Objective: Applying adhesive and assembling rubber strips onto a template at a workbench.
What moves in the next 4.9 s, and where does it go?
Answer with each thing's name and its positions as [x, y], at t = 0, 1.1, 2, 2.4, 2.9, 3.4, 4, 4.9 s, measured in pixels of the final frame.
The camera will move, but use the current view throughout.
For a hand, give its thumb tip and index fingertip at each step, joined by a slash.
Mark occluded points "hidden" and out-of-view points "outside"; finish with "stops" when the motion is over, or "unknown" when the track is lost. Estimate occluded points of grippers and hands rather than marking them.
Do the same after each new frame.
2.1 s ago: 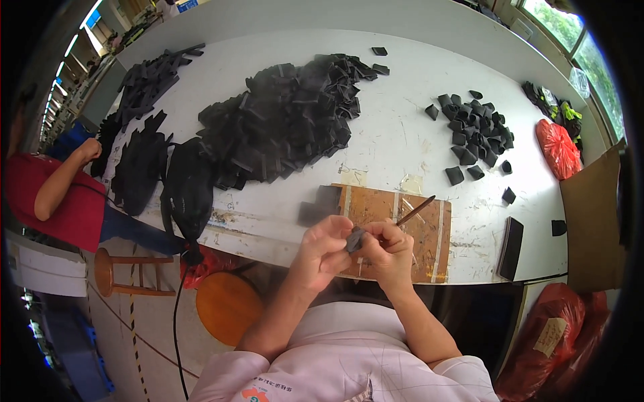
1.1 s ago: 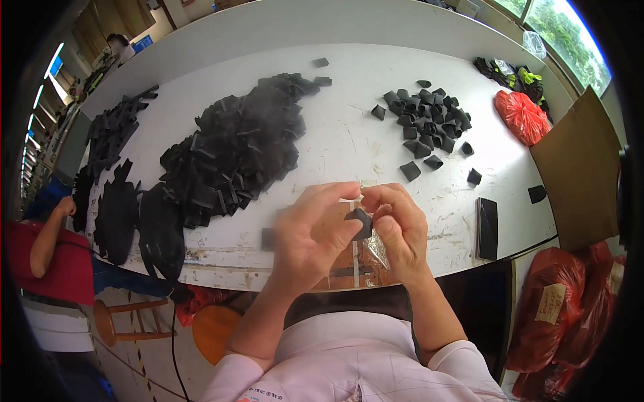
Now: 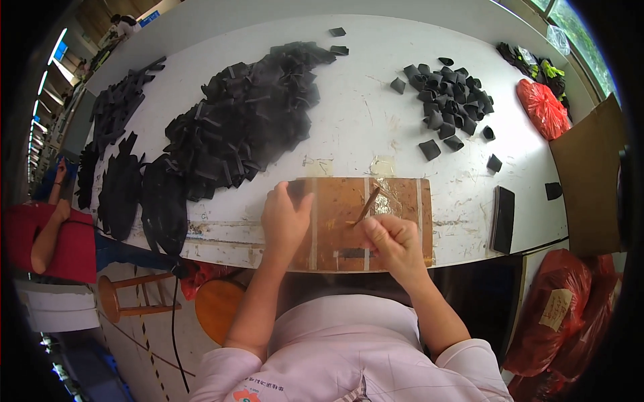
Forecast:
black fabric sleeve: [296, 189] [325, 261] [347, 245] [376, 229] [380, 189] [378, 197] [373, 205] [364, 192]
left hand: [304, 198]/[288, 186] [316, 258]/[319, 255] [338, 249]/[338, 239] [352, 217]/[350, 213] [354, 174]/[359, 169] [353, 185]/[359, 182] [375, 205]/[379, 174] [340, 198]/[341, 189]
right hand: [371, 217]/[361, 228] [328, 260]/[322, 219] [355, 239]/[355, 239] [384, 208]/[387, 227] [397, 159]/[397, 181] [391, 178]/[387, 193] [382, 208]/[394, 179] [399, 188]/[398, 185]

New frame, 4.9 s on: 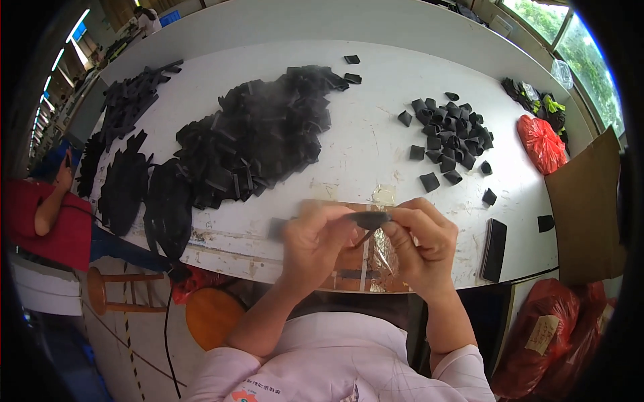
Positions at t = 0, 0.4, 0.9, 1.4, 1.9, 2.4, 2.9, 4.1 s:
black fabric sleeve: [299, 231] [299, 231] [318, 241] [322, 259] [319, 259] [328, 262] [371, 245] [362, 216]
left hand: [346, 222]/[347, 215] [286, 226]/[274, 210] [307, 242]/[306, 233] [304, 247]/[310, 246] [313, 257]/[312, 257] [321, 266]/[321, 248] [349, 240]/[369, 211] [329, 206]/[334, 204]
right hand: [401, 218]/[399, 215] [355, 264]/[353, 269] [316, 242]/[322, 235] [321, 241]/[319, 240] [323, 260]/[324, 253] [338, 264]/[338, 264] [390, 221]/[385, 238] [365, 233]/[381, 212]

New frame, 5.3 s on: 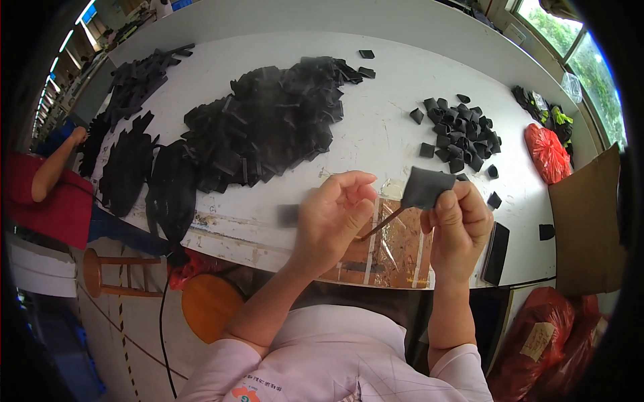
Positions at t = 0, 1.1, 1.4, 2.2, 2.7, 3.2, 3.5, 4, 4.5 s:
black fabric sleeve: [428, 189] [380, 241] [414, 228] [499, 191] stops
black fabric sleeve: [289, 214] [289, 214] [293, 214] [345, 248] [350, 254] [340, 250] [340, 244] [357, 259] [406, 266]
left hand: [374, 205]/[378, 192] [376, 248]/[377, 241] [291, 210]/[284, 198] [315, 232]/[315, 227] [334, 258]/[337, 253] [330, 253]/[330, 253] [342, 254]/[339, 250] [344, 255]/[345, 245] [377, 260]/[407, 203]
right hand: [440, 192]/[437, 204] [392, 253]/[395, 246] [480, 184]/[483, 181] [341, 243]/[338, 245] [353, 251]/[346, 250] [348, 254]/[359, 240] [352, 257]/[352, 251] [371, 257]/[372, 269] [423, 228]/[406, 243]

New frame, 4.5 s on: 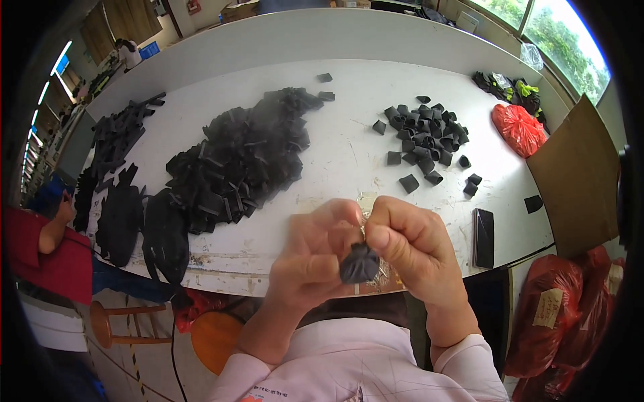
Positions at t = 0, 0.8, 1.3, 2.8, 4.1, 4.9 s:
black fabric sleeve: [359, 264] [358, 224] [357, 226] [356, 223] [383, 144] [383, 144]
bunch of black fabric sleeves: hidden hidden hidden hidden [286, 196] [299, 239]
left hand: [334, 263]/[358, 212] [340, 220]/[343, 196] [343, 218]/[338, 186] [353, 220]/[355, 212] [282, 208]/[283, 202] [286, 221]/[282, 221]
right hand: [372, 230]/[367, 246] [357, 203]/[360, 224] [364, 209]/[363, 209] [366, 229]/[363, 220] [383, 222]/[384, 221] [347, 271]/[347, 269]

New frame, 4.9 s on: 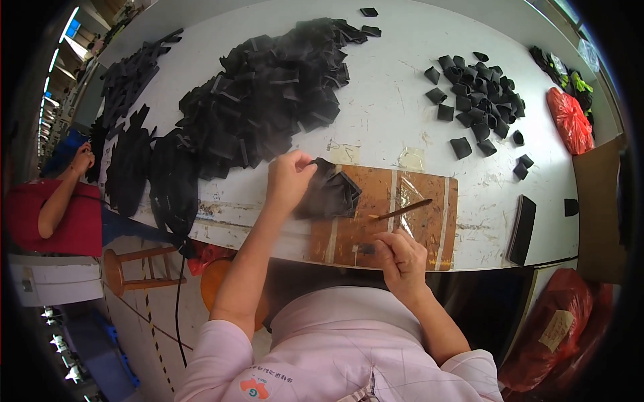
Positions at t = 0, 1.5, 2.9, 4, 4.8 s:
black fabric sleeve: hidden [384, 242] [403, 203] [398, 193] hidden
left hand: [314, 170]/[310, 169] [371, 241]/[372, 230] [390, 185]/[387, 150] [370, 183]/[374, 177] [330, 218]/[325, 214]
right hand: [380, 243]/[380, 239] [394, 236]/[391, 233] [423, 177]/[410, 192] [415, 197]/[421, 189] [345, 197]/[338, 203]

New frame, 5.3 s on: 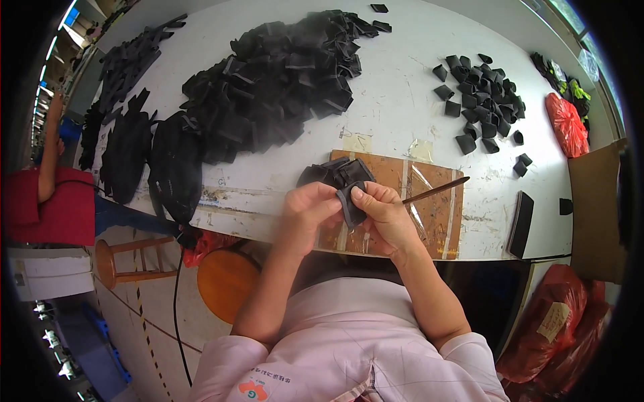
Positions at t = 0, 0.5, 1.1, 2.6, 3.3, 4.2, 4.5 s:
black fabric sleeve: [352, 204] [357, 207] [444, 200] [521, 102] hidden hidden hidden
black fabric sleeve: hidden hidden hidden hidden [345, 194] [347, 214] [349, 221]
left hand: [337, 198]/[339, 196] [344, 204]/[341, 200] [418, 188]/[440, 172] [302, 169]/[288, 159] [309, 187]/[306, 179] [343, 221]/[340, 222] [347, 220]/[344, 220]
right hand: [357, 187]/[348, 194] [367, 210]/[369, 203] [475, 171]/[456, 200] [503, 150]/[482, 150] [346, 180]/[339, 186] [353, 233]/[356, 224] [360, 230]/[362, 224]

